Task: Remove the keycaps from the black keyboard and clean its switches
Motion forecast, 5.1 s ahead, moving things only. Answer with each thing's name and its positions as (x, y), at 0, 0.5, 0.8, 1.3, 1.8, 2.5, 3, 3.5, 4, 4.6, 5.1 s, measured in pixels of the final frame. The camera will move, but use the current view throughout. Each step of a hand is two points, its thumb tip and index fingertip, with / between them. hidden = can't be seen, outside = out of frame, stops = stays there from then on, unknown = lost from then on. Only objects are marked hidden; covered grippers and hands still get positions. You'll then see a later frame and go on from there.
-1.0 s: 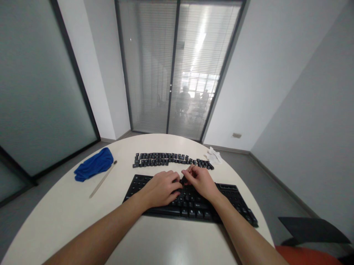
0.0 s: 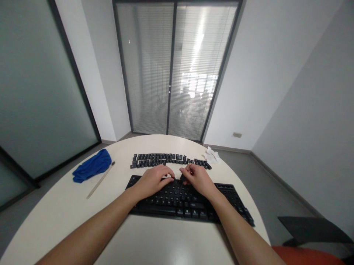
black keyboard: (185, 199) (185, 199) (185, 199) (185, 199) (182, 199) (178, 195) stops
small black keycap: (172, 178) (171, 164) (170, 165) (169, 164) stops
small black keycap: hidden hidden hidden hidden (179, 195) (179, 195) (179, 195) (179, 195) (178, 193) (177, 190) (177, 186)
left hand: (172, 179)/(174, 179) (171, 167)/(171, 168) (171, 165)/(171, 167) (169, 163)/(170, 162) (176, 187)/(178, 179) (168, 185)/(176, 181) (173, 198)/(174, 190) (174, 196)/(175, 190) (173, 194)/(176, 183) (174, 187)/(176, 187) (175, 186)/(177, 185)
right hand: (180, 169)/(185, 176) (181, 169)/(186, 177) (181, 169)/(186, 177) (183, 167)/(187, 176) (182, 172)/(187, 180) (175, 174)/(177, 180) (176, 171)/(180, 178) (177, 171)/(180, 177) (177, 173)/(180, 181) (176, 173)/(181, 181) (176, 173)/(179, 179)

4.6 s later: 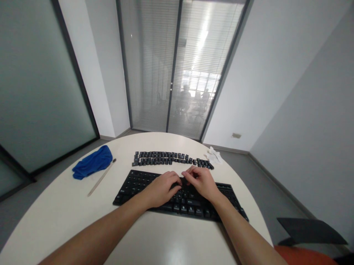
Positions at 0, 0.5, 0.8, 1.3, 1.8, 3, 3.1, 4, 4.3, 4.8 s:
wire keycap puller: (184, 181) (184, 180) (184, 180) (196, 172) (200, 172) (200, 172) (200, 173) (190, 178) (185, 182) (186, 181)
small black keycap: (181, 190) (181, 186) (180, 185) (178, 183) (180, 181) (177, 162) stops
left hand: (180, 187)/(182, 187) (180, 186)/(182, 185) (178, 186)/(181, 184) (176, 187)/(181, 181) (181, 184)/(183, 182) (178, 163)/(178, 164) (177, 163)/(178, 164) (181, 189)/(184, 181) (180, 187)/(181, 182) (176, 188)/(183, 188)
right hand: (182, 173)/(187, 181) (183, 172)/(185, 179) (183, 173)/(185, 179) (196, 163)/(196, 171) (198, 162)/(199, 170) (199, 162)/(199, 171) (198, 162)/(199, 171) (187, 171)/(193, 181) (181, 180)/(185, 186) (183, 173)/(187, 180)

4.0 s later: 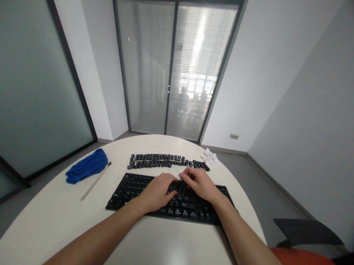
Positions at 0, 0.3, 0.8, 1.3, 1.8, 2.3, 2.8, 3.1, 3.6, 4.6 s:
wire keycap puller: (183, 181) (177, 185) (179, 184) (180, 183) (179, 183) (180, 182) (182, 181) (181, 181) (184, 179) (193, 177)
small black keycap: hidden hidden (176, 198) (176, 198) (176, 198) (177, 196) (178, 193) (177, 192) (179, 191) (177, 166)
left hand: (175, 193)/(178, 184) (173, 190)/(174, 185) (169, 191)/(176, 191) (176, 200)/(177, 195) (172, 196)/(176, 191) (174, 199)/(177, 187) (176, 196)/(179, 190) (176, 194)/(177, 193) (178, 194)/(181, 194) (176, 168)/(177, 168)
right hand: (180, 174)/(185, 184) (173, 183)/(178, 189) (176, 175)/(180, 183) (177, 174)/(182, 182) (177, 175)/(181, 183) (177, 174)/(180, 182) (179, 171)/(183, 181) (178, 171)/(183, 180) (182, 169)/(186, 177) (190, 168)/(194, 178)

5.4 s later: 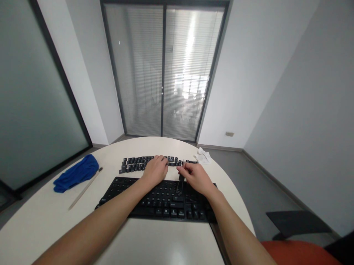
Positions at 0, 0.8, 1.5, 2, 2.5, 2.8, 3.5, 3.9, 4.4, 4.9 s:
wire keycap puller: (182, 177) (175, 183) (175, 183) (176, 185) (174, 185) (173, 184) (171, 182) (174, 178) (179, 175) (181, 173)
wide black keycap: hidden (170, 198) (170, 198) (170, 198) (170, 198) (170, 198) (170, 198) (170, 196) (167, 189) (165, 186)
left hand: (167, 166)/(168, 166) (158, 193)/(168, 184) (160, 192)/(166, 186) (161, 192)/(166, 186) (161, 193)/(166, 188) (163, 195)/(169, 189) (164, 199)/(168, 196) (165, 198)/(168, 194) (162, 193)/(165, 193) (162, 186)/(163, 190)
right hand: (178, 167)/(182, 177) (170, 178)/(175, 184) (168, 193)/(170, 191) (170, 198)/(169, 193) (169, 195)/(170, 193) (168, 194)/(167, 191) (168, 189)/(167, 185) (168, 187)/(168, 183) (173, 181)/(174, 177) (173, 176)/(177, 173)

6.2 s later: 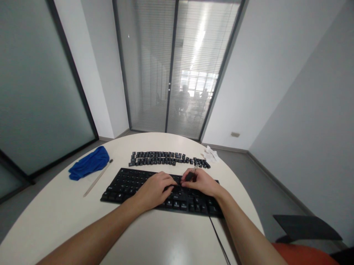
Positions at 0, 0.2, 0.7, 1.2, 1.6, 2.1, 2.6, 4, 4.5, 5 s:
wire keycap puller: (190, 177) (192, 176) (193, 174) (194, 171) (195, 171) (201, 164) (207, 160) (192, 178) (187, 177) (171, 185)
wide black keycap: (176, 188) (177, 191) (177, 190) (172, 180) (172, 179) (179, 168) (182, 166) (179, 164) stops
left hand: (172, 187)/(178, 186) (174, 193)/(180, 191) (174, 193)/(177, 189) (172, 183)/(175, 180) (171, 181)/(175, 179) (179, 169)/(181, 167) (181, 166)/(184, 165) (151, 208)/(163, 188) (153, 209)/(164, 189) (145, 204)/(151, 179)
right hand: (182, 185)/(183, 182) (184, 183)/(185, 181) (184, 183)/(187, 179) (185, 178)/(188, 175) (187, 176)/(189, 175) (194, 168)/(195, 166) (199, 162)/(201, 161) (186, 170)/(187, 182) (179, 174)/(183, 182) (167, 187)/(166, 187)

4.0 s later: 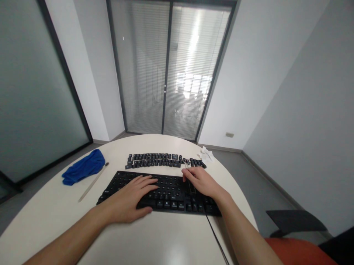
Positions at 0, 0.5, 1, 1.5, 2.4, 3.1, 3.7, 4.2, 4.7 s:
black keyboard: (166, 192) (169, 193) (173, 193) (171, 194) (180, 195) (180, 192) stops
wire keycap puller: (189, 177) (184, 177) (169, 186) (167, 182) (147, 186) stops
left hand: (149, 209)/(160, 189) (151, 210)/(162, 190) (143, 206)/(149, 181) (128, 203)/(139, 179) (121, 204)/(133, 190) (124, 203)/(130, 194) (126, 199)/(129, 193) (126, 200)/(129, 193) (127, 200)/(132, 191)
right hand: (183, 170)/(184, 182) (176, 174)/(180, 182) (165, 188)/(163, 188) (161, 182)/(162, 187) (138, 187)/(138, 191) (141, 181)/(141, 188) (140, 181)/(139, 189) (143, 179)/(141, 189) (139, 186)/(138, 192)

